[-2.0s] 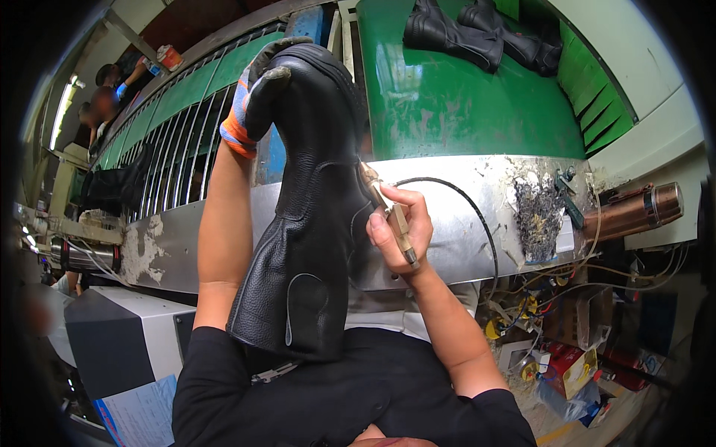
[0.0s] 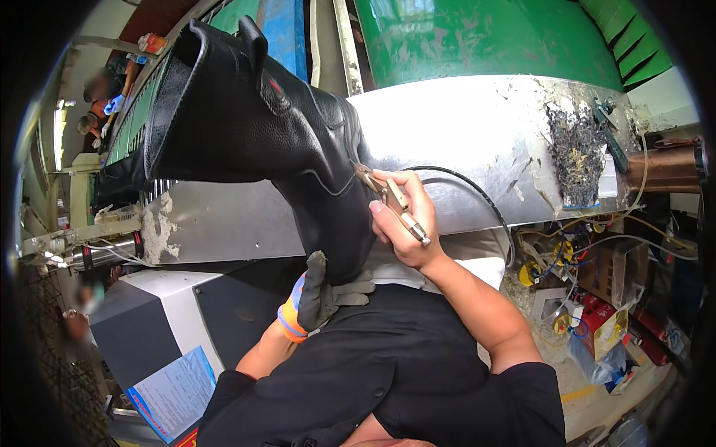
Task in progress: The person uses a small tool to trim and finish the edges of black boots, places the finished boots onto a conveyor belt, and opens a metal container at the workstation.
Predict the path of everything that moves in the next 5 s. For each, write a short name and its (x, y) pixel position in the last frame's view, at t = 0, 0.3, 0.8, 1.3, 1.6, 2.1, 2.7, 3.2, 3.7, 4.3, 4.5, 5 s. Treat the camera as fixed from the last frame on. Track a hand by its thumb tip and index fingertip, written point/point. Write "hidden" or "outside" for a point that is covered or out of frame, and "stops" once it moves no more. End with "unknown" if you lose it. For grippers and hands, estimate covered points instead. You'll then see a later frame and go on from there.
black leather boot: (274, 140) (287, 133) (295, 141) (290, 136) (288, 159) (283, 176) (276, 174) (303, 23) (588, 14) stops
small metal gun tool with hose: (394, 201) (421, 228) (463, 261) (480, 242) (502, 196) (498, 162) (430, 247) (578, 195) (574, 189) (511, 118) (503, 119) (511, 130)
left hand: (312, 254)/(356, 259) (336, 243)/(386, 253) (415, 192)/(470, 237) (228, 186)/(230, 164) (224, 183)/(218, 164) (238, 217)/(232, 204) (235, 217)/(228, 203) outside (483, 72)/(497, 44) (364, 113)/(367, 96) stops
right hand: (374, 206)/(374, 179) (406, 232)/(406, 204) (450, 265)/(464, 236) (460, 244)/(468, 216) (479, 183)/(472, 180) (472, 145)/(465, 154) (406, 245)/(419, 212) (543, 177)/(556, 155) (545, 177)/(557, 155) (500, 139)/(512, 101) (500, 143)/(511, 109) (668, 172)/(695, 207)

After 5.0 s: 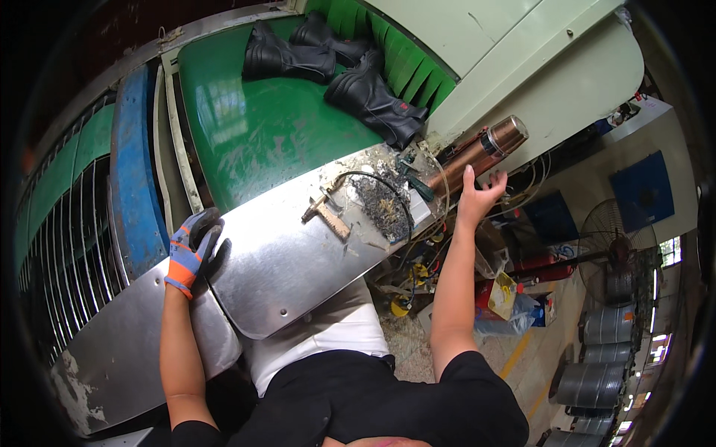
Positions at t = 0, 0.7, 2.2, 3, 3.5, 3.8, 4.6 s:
copper thermos flask: (472, 159) (519, 182) (320, 290) (500, 324) (618, 348) (632, 344) (407, 292)
copper thermos lid: (509, 133) (575, 165) (178, 224) (203, 234) (200, 235) (205, 236) (203, 243)
left hand: (216, 236)/(214, 217) (217, 236)/(213, 216) (160, 229)/(158, 185) (191, 225)/(201, 202) (193, 225)/(200, 202) (193, 225)/(201, 202) (199, 242)/(197, 201)
right hand: (466, 168)/(502, 171) (496, 185)/(539, 167) (311, 320)/(341, 248) (462, 312)/(559, 328) (533, 315)/(639, 361) (562, 318)/(652, 346) (369, 288)/(431, 232)

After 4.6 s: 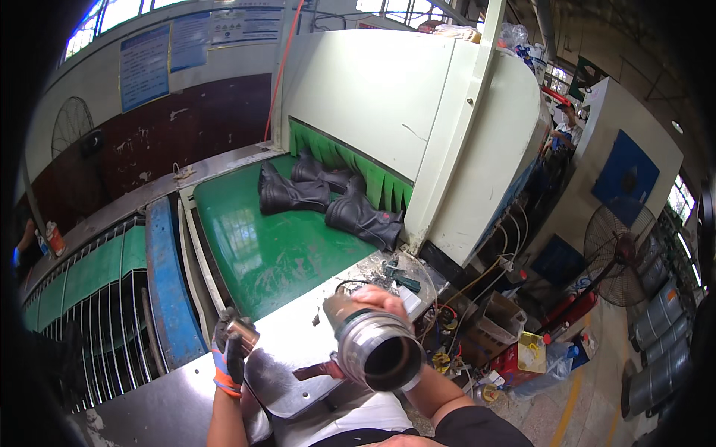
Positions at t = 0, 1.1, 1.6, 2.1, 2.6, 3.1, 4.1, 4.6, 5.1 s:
black leather boot: (78, 355) (78, 355) (78, 355) (78, 355) (78, 355) (78, 355) (146, 392) (177, 389) (188, 417)
small metal gun tool with hose: (336, 314) (336, 314) (336, 314) (336, 314) (336, 314) (336, 314) (338, 312) (334, 330) (334, 332)
copper thermos flask: (369, 337) (398, 323) (479, 254) (444, 243) (431, 251) stops
copper thermos lid: (242, 334) (408, 289) (499, 216) (460, 209) (449, 215) stops
left hand: (239, 335)/(235, 310) (299, 333)/(289, 299) (280, 332)/(280, 315) (291, 343)/(284, 324) (288, 326)/(290, 312) (127, 290)/(114, 280) outside (187, 400)/(160, 387) (185, 392)/(147, 350)
right hand: (354, 346)/(379, 299) (377, 364)/(393, 314) (469, 256)/(493, 241) (434, 245)/(455, 232) (394, 322)/(403, 302) (355, 336)/(352, 316) (351, 338)/(350, 319) (344, 340)/(346, 323) (340, 341)/(342, 318)

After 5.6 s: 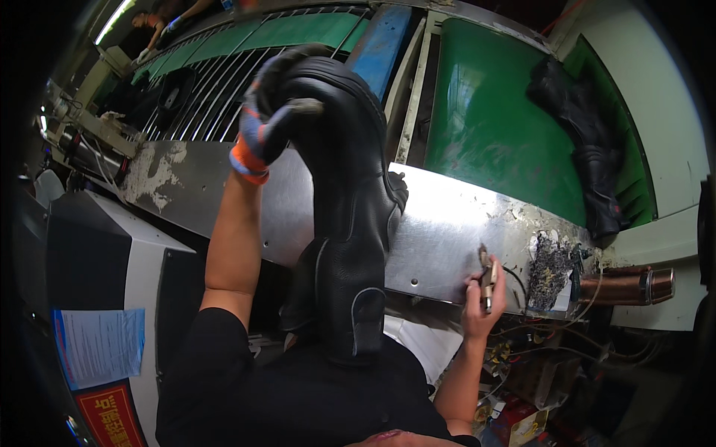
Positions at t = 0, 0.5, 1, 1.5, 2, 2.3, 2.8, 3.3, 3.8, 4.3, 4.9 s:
black leather boot: (347, 207) (344, 171) (346, 160) (328, 185) (306, 140) (303, 166) (331, 167) (336, 161) (339, 170) (348, 160) (303, 195)
small metal gun tool with hose: (487, 279) (431, 181) (411, 194) (415, 228) (395, 211) (392, 228) (402, 253) (434, 300) (435, 316) (489, 292) (450, 282)
left hand: (308, 108)/(303, 49) (346, 96)/(355, 42) (335, 59)/(347, 38) (279, 65)/(300, 60) (223, 173)/(244, 173) (262, 254)/(283, 259) (314, 270)/(345, 291) (374, 264)/(404, 294) (408, 253)/(437, 306) (308, 217)/(318, 208) (246, 210)/(241, 188)
right hand: (475, 284)/(492, 256) (410, 193)/(421, 148) (399, 200)/(406, 170) (404, 233)/(405, 209) (378, 207)/(382, 190) (373, 224)/(379, 204) (384, 254)/(387, 231) (416, 306)/(419, 283) (418, 326)/(435, 302) (483, 289)/(482, 268) (429, 280)/(448, 258)

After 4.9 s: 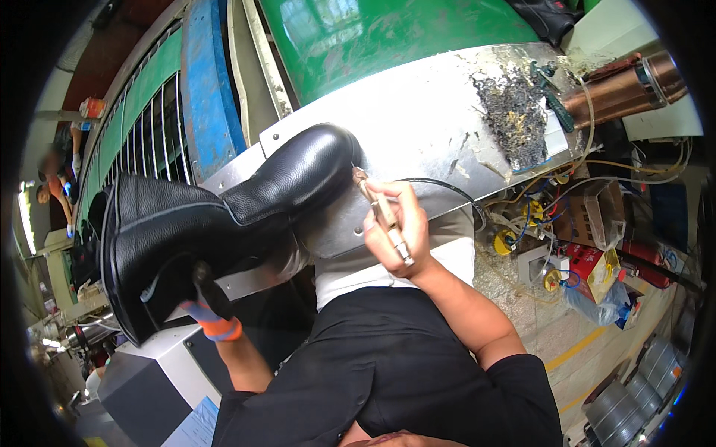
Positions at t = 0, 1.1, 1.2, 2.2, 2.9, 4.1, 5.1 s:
black leather boot: (224, 223) hidden hidden outside stops
small metal gun tool with hose: (383, 215) (463, 139) (469, 140) (369, 68) (370, 66) (373, 62) (373, 61)
left hand: (197, 274)/(182, 260) outside outside (293, 143)/(297, 132) (293, 146)/(295, 131) unknown
right hand: (369, 221)/(373, 185) (451, 138)/(457, 114) (458, 140)/(464, 117) (386, 75)/(353, 50) (383, 77)/(359, 46) (379, 73)/(367, 41) (380, 73)/(367, 40)

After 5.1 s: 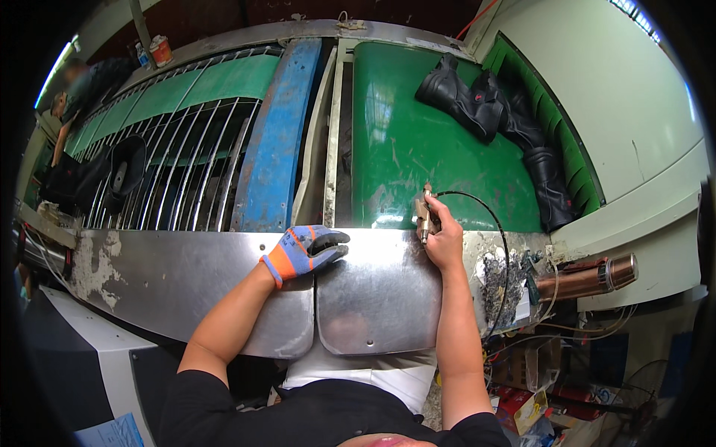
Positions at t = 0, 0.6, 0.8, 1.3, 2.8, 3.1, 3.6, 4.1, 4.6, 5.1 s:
small metal gun tool with hose: (423, 213) (423, 214) (424, 213) (424, 214) (424, 213) (424, 214) (424, 214) (425, 213) (419, 225) (426, 232)
left hand: (341, 254)/(344, 241) (340, 254)/(345, 241) (340, 254)/(344, 241) (340, 254)/(344, 240) (341, 253)/(345, 241) (341, 253)/(344, 241) (338, 254)/(344, 241) (338, 254)/(344, 241) (339, 245)/(345, 234) (340, 240)/(345, 228)
right hand: (422, 225)/(428, 196) (420, 224)/(428, 196) (422, 223)/(429, 195) (422, 223)/(429, 195) (421, 224)/(428, 195) (421, 223)/(428, 196) (422, 224)/(428, 195) (420, 223)/(428, 195) (423, 238)/(422, 206) (425, 255)/(435, 229)

